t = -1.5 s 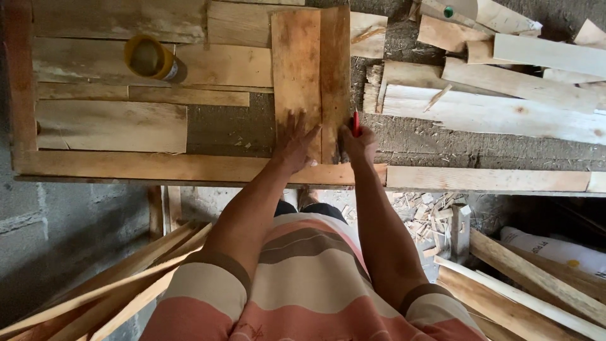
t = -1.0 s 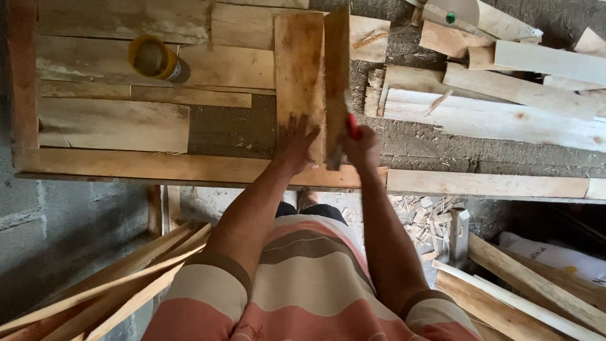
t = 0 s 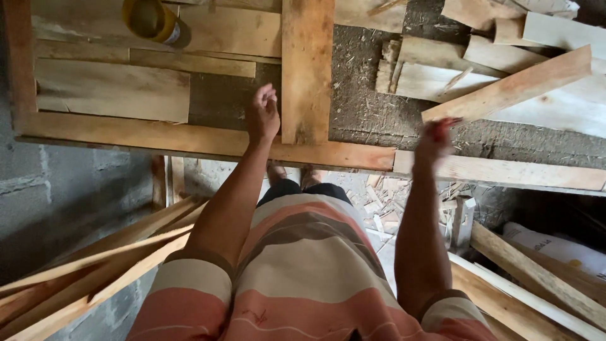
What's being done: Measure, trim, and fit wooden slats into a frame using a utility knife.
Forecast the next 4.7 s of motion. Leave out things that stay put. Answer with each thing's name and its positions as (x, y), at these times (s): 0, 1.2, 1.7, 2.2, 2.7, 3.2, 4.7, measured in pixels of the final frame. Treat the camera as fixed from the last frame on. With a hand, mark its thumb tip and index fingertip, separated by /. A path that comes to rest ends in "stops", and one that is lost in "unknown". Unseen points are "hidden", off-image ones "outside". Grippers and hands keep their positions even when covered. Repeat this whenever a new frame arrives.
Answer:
red utility knife: (442, 128) (412, 109) (394, 108) (388, 116) (408, 115) (475, 127) (472, 123)
wide tan wooden slat: (307, 64) (299, 85) (291, 100) (278, 103) (283, 90) (269, 112) (268, 108)
left hand: (274, 95)/(271, 84) (245, 83)/(253, 74) (246, 76)/(254, 70) (293, 134)/(288, 110) (300, 96)/(303, 88) (279, 91)/(285, 84) (324, 129)/(320, 94)
right hand: (433, 122)/(432, 122) (401, 101)/(397, 102) (376, 118)/(376, 114) (369, 124)/(369, 119) (394, 116)/(383, 123) (452, 126)/(465, 128) (439, 115)/(477, 129)

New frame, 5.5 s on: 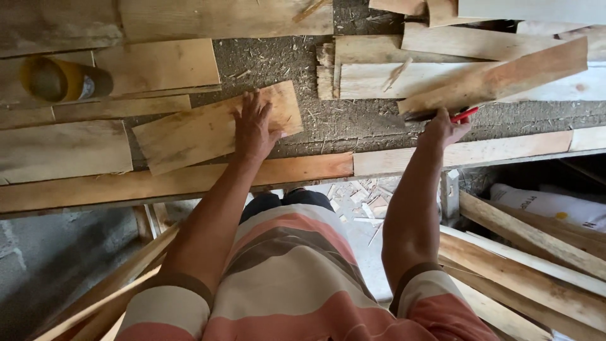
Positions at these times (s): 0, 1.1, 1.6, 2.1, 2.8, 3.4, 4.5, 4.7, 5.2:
red utility knife: (464, 115) outside outside outside (562, 169) (423, 202) (333, 207) stops
narrow reddish wooden offcut: (495, 81) (444, 113) stops
long pale straight wooden strip: (538, 8) (538, 8) outside (516, 5) (563, 95) (418, 105) (285, 131) stops
right hand: (442, 109)/(462, 110) (454, 4)/outside outside/(476, 0) (471, 16)/outside (543, 150)/(568, 155) (411, 191)/(417, 184) (314, 209)/(316, 200) (315, 210)/(318, 201) (316, 207)/(321, 199)

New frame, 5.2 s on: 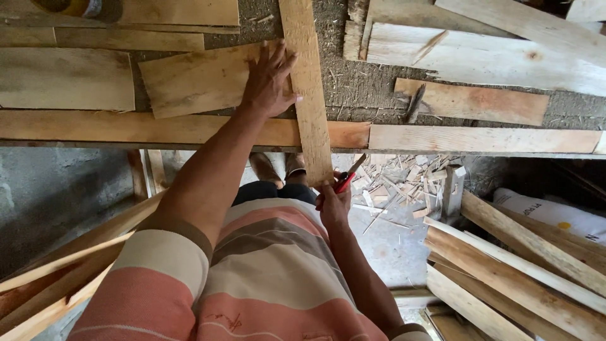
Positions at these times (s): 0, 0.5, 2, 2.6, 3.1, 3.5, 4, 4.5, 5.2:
red utility knife: (346, 181) (345, 180) (367, 176) (314, 63) (310, 67) (316, 85) (322, 118) (318, 52) (319, 75)
left hand: (301, 102)/(294, 52) (300, 101)/(295, 51) (294, 77)/(292, 53) (294, 81)/(294, 61) (290, 77)/(298, 44) (287, 91)/(300, 50) (295, 90)/(300, 52) (299, 82)/(302, 56) (298, 85)/(304, 54)
right hand: (326, 180)/(332, 172) (326, 180)/(331, 172) (355, 177)/(359, 168) (322, 67)/(317, 53) (318, 74)/(311, 57) (322, 93)/(316, 77) (330, 124)/(322, 111) (325, 56)/(319, 48) (326, 82)/(318, 76)

